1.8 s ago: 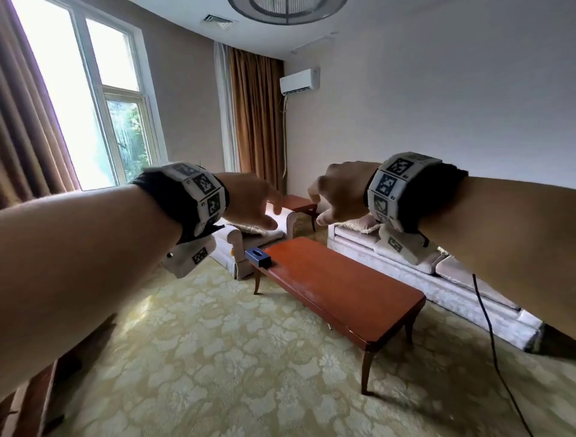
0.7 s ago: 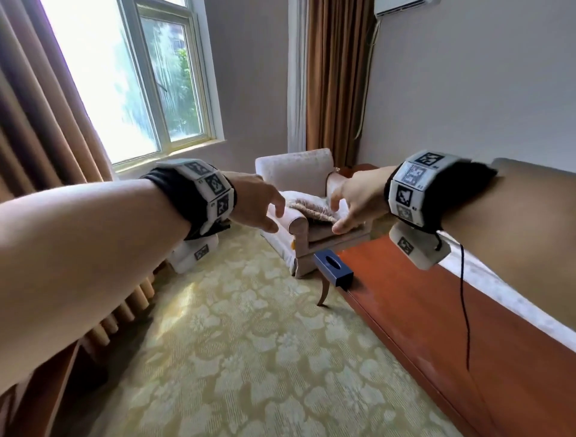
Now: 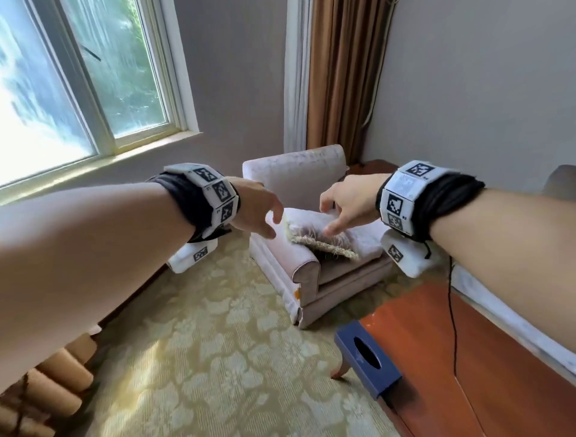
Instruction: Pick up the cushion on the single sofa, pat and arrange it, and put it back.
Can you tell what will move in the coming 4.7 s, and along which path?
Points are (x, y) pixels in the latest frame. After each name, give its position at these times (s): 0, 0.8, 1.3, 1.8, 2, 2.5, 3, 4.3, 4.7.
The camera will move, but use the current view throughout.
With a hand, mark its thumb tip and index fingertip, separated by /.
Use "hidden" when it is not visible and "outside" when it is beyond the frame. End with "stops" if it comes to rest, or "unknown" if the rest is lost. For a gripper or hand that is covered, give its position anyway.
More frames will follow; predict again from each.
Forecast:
fringed mauve velvet cushion: (320, 233) (320, 233) (320, 233) (312, 228) (313, 227) (315, 220) (317, 185) (318, 170) (318, 170)
left hand: (282, 233)/(283, 221) (308, 173)/(308, 174) (306, 188)/(301, 190) (308, 211)/(294, 209) (308, 211)/(292, 209) (308, 208)/(292, 206) (311, 192)/(293, 187) (316, 180)/(310, 178) (364, 155)/(365, 156)
right hand: (320, 233)/(323, 211) (320, 172)/(322, 170) (318, 185)/(321, 185) (326, 217)/(330, 215) (326, 218)/(332, 216) (326, 212)/(330, 212) (329, 182)/(333, 176) (335, 180)/(336, 181) (369, 163)/(372, 165)

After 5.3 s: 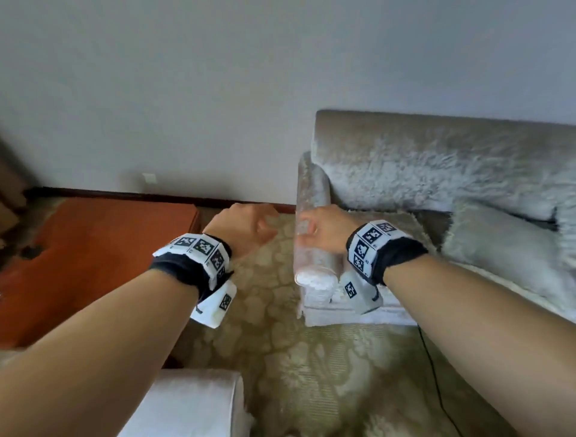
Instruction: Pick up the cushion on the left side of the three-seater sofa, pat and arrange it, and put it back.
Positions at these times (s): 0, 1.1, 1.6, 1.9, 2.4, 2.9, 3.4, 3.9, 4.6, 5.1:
fringed mauve velvet cushion: (396, 230) (396, 230) (396, 230) (387, 233) (387, 231) (390, 175) (386, 181) (376, 184) stops
left hand: (277, 230)/(280, 219) (379, 184)/(377, 183) (368, 214)/(353, 216) (364, 221)/(345, 216) (366, 215)/(347, 207) (372, 171)/(352, 162) (370, 172)/(352, 162) (385, 177)/(379, 176) (479, 181)/(476, 179) (520, 197)/(513, 196)
right hand: (294, 238)/(298, 219) (405, 181)/(408, 182) (409, 213)/(409, 214) (401, 222)/(407, 217) (404, 215)/(412, 211) (417, 173)/(432, 167) (414, 174)/(427, 168) (433, 180)/(435, 181) (515, 192)/(512, 192) (557, 209)/(555, 213)

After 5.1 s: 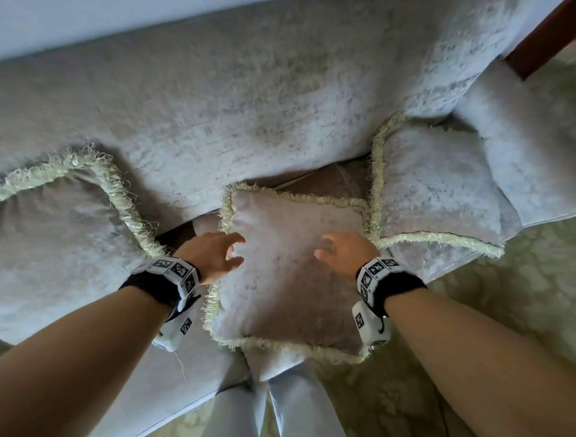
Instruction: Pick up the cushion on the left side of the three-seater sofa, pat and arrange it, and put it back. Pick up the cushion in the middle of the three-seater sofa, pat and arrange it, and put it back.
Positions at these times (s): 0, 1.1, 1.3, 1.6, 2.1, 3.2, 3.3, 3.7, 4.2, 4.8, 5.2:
fringed mauve velvet cushion: (290, 270) (294, 260) (281, 241) (259, 176) (264, 159) (240, 157) stops
left hand: (245, 256)/(245, 240) (262, 234)/(240, 213) (244, 227)/(215, 204) (217, 192)/(174, 173) (233, 180)/(190, 173) (356, 229)/(351, 207) (383, 239)/(378, 215) (485, 235)/(481, 214) outside (504, 140)/(489, 134) (428, 155)/(410, 150)
right hand: (314, 251)/(324, 237) (333, 241)/(350, 225) (323, 224)/(341, 201) (317, 164)/(336, 134) (317, 144)/(335, 124) (413, 222)/(416, 208) (442, 232)/(444, 218) (562, 248)/(556, 229) outside (560, 149)/(552, 146) (491, 151)/(492, 148)

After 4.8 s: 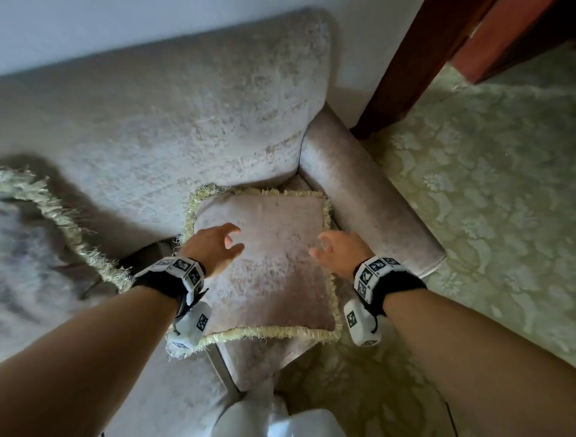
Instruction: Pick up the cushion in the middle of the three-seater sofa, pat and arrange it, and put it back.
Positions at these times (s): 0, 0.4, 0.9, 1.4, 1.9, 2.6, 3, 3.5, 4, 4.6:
fringed mauve velvet cushion: (265, 261) (265, 261) (264, 254) (261, 217) (228, 169) (227, 176) (231, 185) stops
left hand: (245, 245)/(242, 232) (224, 240)/(211, 233) (233, 237)/(203, 219) (222, 233)/(181, 216) (192, 201)/(157, 206) (188, 202)/(164, 205) (234, 202)/(222, 194) (294, 243)/(276, 219) (333, 231)/(309, 202) (261, 218)/(246, 198)
right hand: (309, 250)/(319, 238) (295, 229)/(310, 218) (295, 226)/(312, 211) (298, 194)/(314, 166) (276, 153)/(291, 129) (282, 159)/(289, 140) (286, 169)/(285, 157) (356, 202)/(352, 181) (395, 189)/(373, 162) (325, 177)/(314, 157)

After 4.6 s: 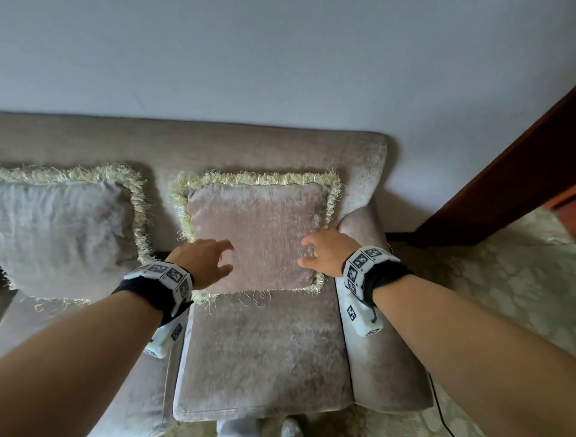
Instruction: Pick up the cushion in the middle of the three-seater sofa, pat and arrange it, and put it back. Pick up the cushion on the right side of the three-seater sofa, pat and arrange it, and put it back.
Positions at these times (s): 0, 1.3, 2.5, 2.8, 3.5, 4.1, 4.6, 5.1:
fringed mauve velvet cushion: (68, 236) (68, 236) (68, 236) (68, 236) (68, 236) (68, 236) (68, 236) (77, 227)
fringed mauve velvet cushion: (256, 234) (261, 221) (267, 215) (229, 239) stops
left hand: (236, 264)/(236, 246) (227, 231)/(198, 218) (205, 229)/(203, 236) (169, 227)/(166, 226) outside outside outside (11, 232)/outside
right hand: (297, 257)/(303, 239) (298, 224)/(319, 210) (293, 204)/(302, 194) (247, 243)/(255, 233) outside/(25, 268) (10, 256)/(38, 245) (52, 235)/(78, 210) (102, 235)/(125, 217)

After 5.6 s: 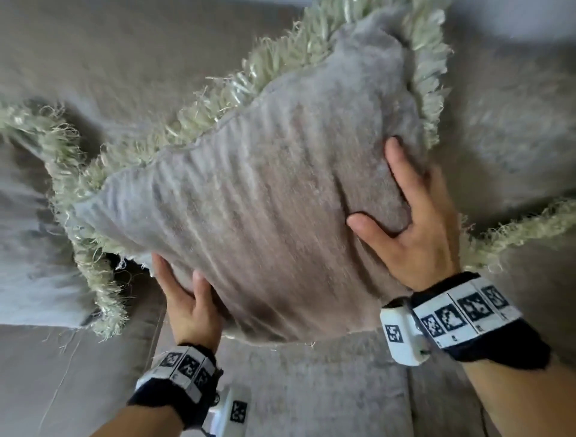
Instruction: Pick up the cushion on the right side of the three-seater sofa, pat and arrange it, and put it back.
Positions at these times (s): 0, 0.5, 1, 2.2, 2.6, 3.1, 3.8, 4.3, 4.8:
fringed mauve velvet cushion: (36, 234) (36, 234) (36, 234) (36, 234) (36, 234) (36, 234) (36, 234) (31, 209) outside
fringed mauve velvet cushion: (284, 203) (281, 198) (283, 207) (299, 216) stops
left hand: (198, 272)/(157, 248) (197, 267)/(174, 260) (187, 263)/(165, 258) unknown
right hand: (354, 215)/(396, 139) (333, 206)/(359, 133) (352, 220)/(374, 162) unknown

